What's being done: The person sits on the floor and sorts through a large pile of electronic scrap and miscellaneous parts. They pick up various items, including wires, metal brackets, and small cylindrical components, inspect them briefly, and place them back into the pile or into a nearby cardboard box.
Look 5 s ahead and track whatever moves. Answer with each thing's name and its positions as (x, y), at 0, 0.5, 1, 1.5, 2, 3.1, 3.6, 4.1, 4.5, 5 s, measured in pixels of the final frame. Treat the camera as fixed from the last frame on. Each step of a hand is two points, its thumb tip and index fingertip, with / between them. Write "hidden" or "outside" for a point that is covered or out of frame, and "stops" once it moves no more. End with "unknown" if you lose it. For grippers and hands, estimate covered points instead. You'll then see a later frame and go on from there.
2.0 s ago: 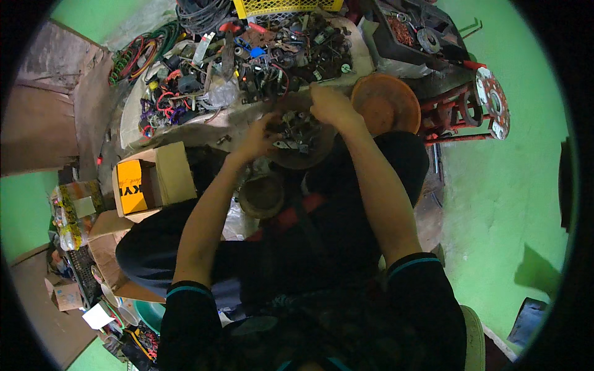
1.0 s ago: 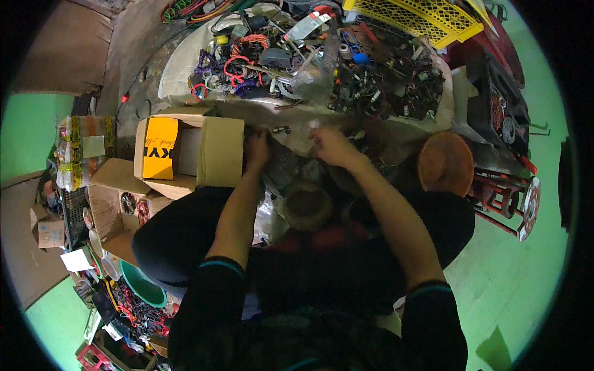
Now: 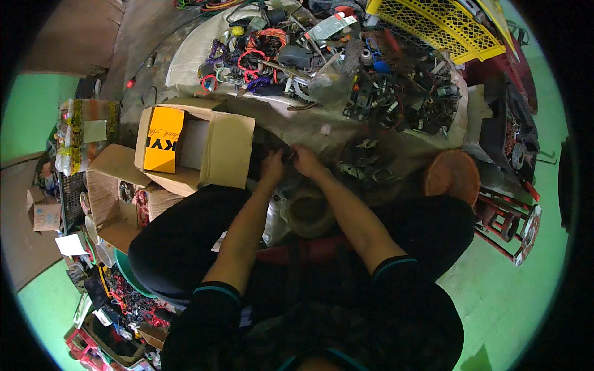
left hand: (285, 164)/(281, 150) (285, 166)/(281, 155) (280, 170)/(277, 158) (285, 170)/(275, 163) (326, 141)/(313, 143) (278, 161)/(272, 153) (275, 153)/(268, 151) (284, 172)/(278, 161) (295, 182)/(286, 161) (280, 169)/(281, 167)
right hand: (296, 160)/(290, 150) (292, 162)/(287, 154) (280, 152)/(279, 145) (301, 141)/(302, 148) (342, 147)/(347, 152) (309, 172)/(303, 165) (299, 169)/(294, 165) (295, 184)/(293, 178) (304, 182)/(301, 174) (305, 179)/(300, 172)

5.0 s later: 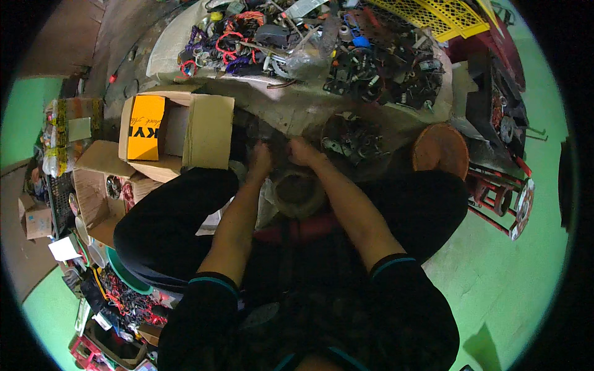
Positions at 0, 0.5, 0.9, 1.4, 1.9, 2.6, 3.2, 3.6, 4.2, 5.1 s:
bunch of small metal scraps: hidden (336, 127) (363, 134) (366, 127) (356, 123) (359, 122) (373, 128) (361, 128) hidden hidden
left hand: (267, 150)/(268, 148) (262, 132)/(255, 129) (354, 144)/(350, 138) (265, 165)/(262, 161) (257, 167)/(257, 160) (264, 153)/(260, 148) (370, 133)/(365, 125) (356, 137)/(355, 126) (288, 163)/(284, 130) (316, 76)/(311, 49)
right hand: (292, 158)/(287, 152) (343, 136)/(339, 130) (379, 144)/(375, 135) (374, 135)/(368, 124) (366, 131)/(359, 124) (367, 133)/(361, 124) (383, 133)/(381, 121) (405, 121)/(402, 106) (369, 86)/(365, 79) (375, 63)/(368, 72)

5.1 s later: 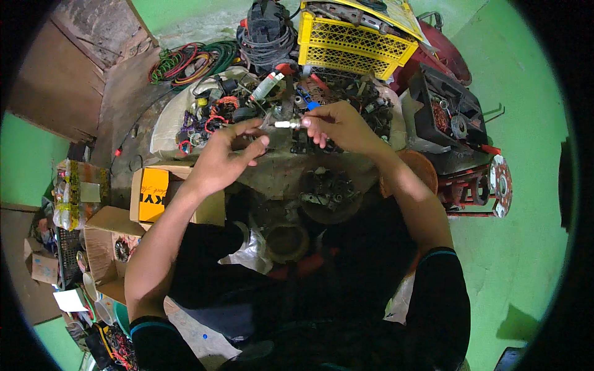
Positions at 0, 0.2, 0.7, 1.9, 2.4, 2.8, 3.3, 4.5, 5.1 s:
small round brown container: (287, 242) (287, 242) (287, 242) (287, 242) (285, 242) (263, 207) (266, 219) stops
white and metal spark plug: (289, 123) (282, 132) (317, 140) (421, 162) (366, 187) (321, 206) (273, 224) stops
left hand: (265, 143)/(262, 125) (268, 136)/(272, 126) (296, 151)/(297, 141) (282, 165)/(286, 157) (276, 173)/(281, 162) (251, 178)/(256, 165) (247, 174)/(251, 159) (243, 183)/(247, 163) (239, 146)/(240, 133)
right hand: (306, 122)/(306, 131) (297, 132)/(292, 132) (325, 134)/(320, 123) (418, 137)/(413, 130) (286, 240)/(279, 236) (275, 204)/(268, 186) (271, 195)/(266, 188) (327, 137)/(324, 133) (270, 139)/(266, 133)

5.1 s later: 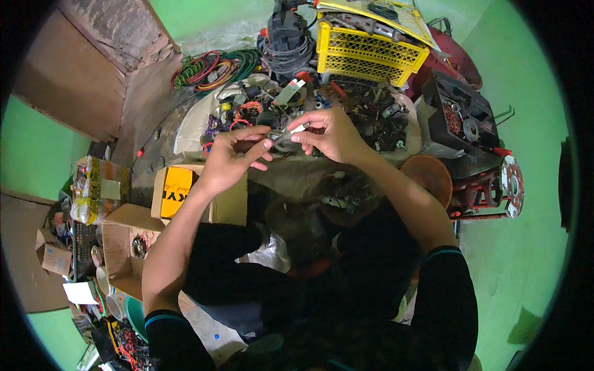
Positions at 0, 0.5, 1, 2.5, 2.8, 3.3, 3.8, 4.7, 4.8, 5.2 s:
white and metal spark plug: (291, 133) (284, 152) (281, 170) hidden hidden hidden hidden hidden hidden hidden
white and metal spark plug: hidden hidden hidden hidden hidden hidden hidden (326, 124) (308, 138) (288, 165)
thin dark wire loop: hidden hidden hidden hidden (338, 114) (354, 94) hidden hidden hidden (365, 109)
left hand: (267, 143)/(268, 132) (265, 159)/(269, 152) (266, 183)/(267, 173) (268, 190)/(268, 167) (269, 192)/(270, 168) (271, 195)/(272, 170) (271, 196)/(273, 172) (274, 196)/(272, 174) (275, 189)/(268, 169) (272, 172)/(273, 172)
right hand: (295, 138)/(292, 132) (291, 156)/(285, 150) (290, 170)/(286, 167) (334, 121)/(331, 118) (338, 115)/(338, 110) (357, 85)/(360, 80) (343, 112)/(340, 106) (331, 123)/(333, 119) (320, 134)/(318, 132) (301, 164)/(296, 159)

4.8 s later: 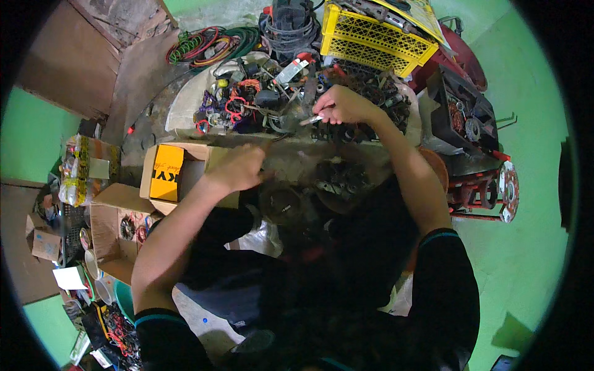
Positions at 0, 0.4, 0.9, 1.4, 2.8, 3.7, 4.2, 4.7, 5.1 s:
white and metal spark plug: (312, 120) (290, 146) (282, 167) (274, 204) hidden hidden hidden hidden hidden
white and metal spark plug: hidden hidden hidden hidden (296, 106) (271, 119) (272, 119) (271, 121) (273, 139)
left hand: (275, 171)/(268, 148) (274, 153)/(274, 152) (268, 172)/(267, 167) (258, 188)/(263, 167) (278, 141)/(270, 126) (254, 127)/(254, 123) (259, 128)/(260, 118) (255, 123)/(258, 117) (259, 150)/(263, 139)
right hand: (325, 117)/(323, 115) (305, 147)/(300, 141) (296, 171)/(290, 164) (322, 153)/(315, 145) (310, 91)/(307, 95) (293, 117)/(287, 111) (294, 113)/(289, 104) (291, 116)/(285, 118) (289, 135)/(286, 135)

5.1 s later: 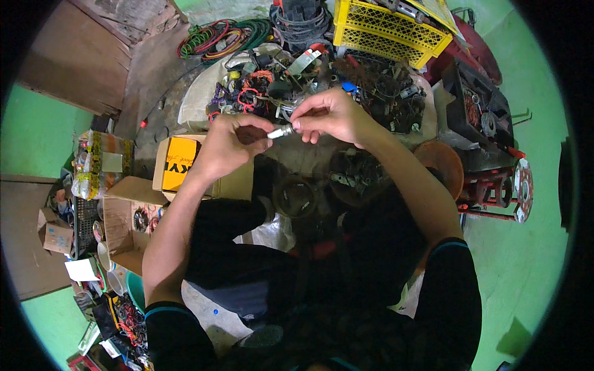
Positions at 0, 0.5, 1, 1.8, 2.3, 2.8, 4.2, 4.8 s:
white and metal spark plug: (280, 132) (297, 181) hidden hidden hidden hidden hidden hidden
white and metal spark plug: hidden hidden hidden hidden (312, 96) (293, 124) hidden hidden
left hand: (266, 143)/(271, 132) (269, 172)/(277, 165) (270, 173)/(269, 170) (276, 168)/(269, 161) (274, 142)/(269, 118) (267, 138)/(266, 124) (270, 189)/(274, 178) (263, 156)/(252, 153)
right hand: (297, 127)/(294, 127) (304, 174)/(301, 170) (331, 122)/(327, 120) (347, 109)/(351, 102) (333, 103)/(331, 97) (319, 131)/(313, 116) (328, 148)/(319, 143) (350, 105)/(350, 102)

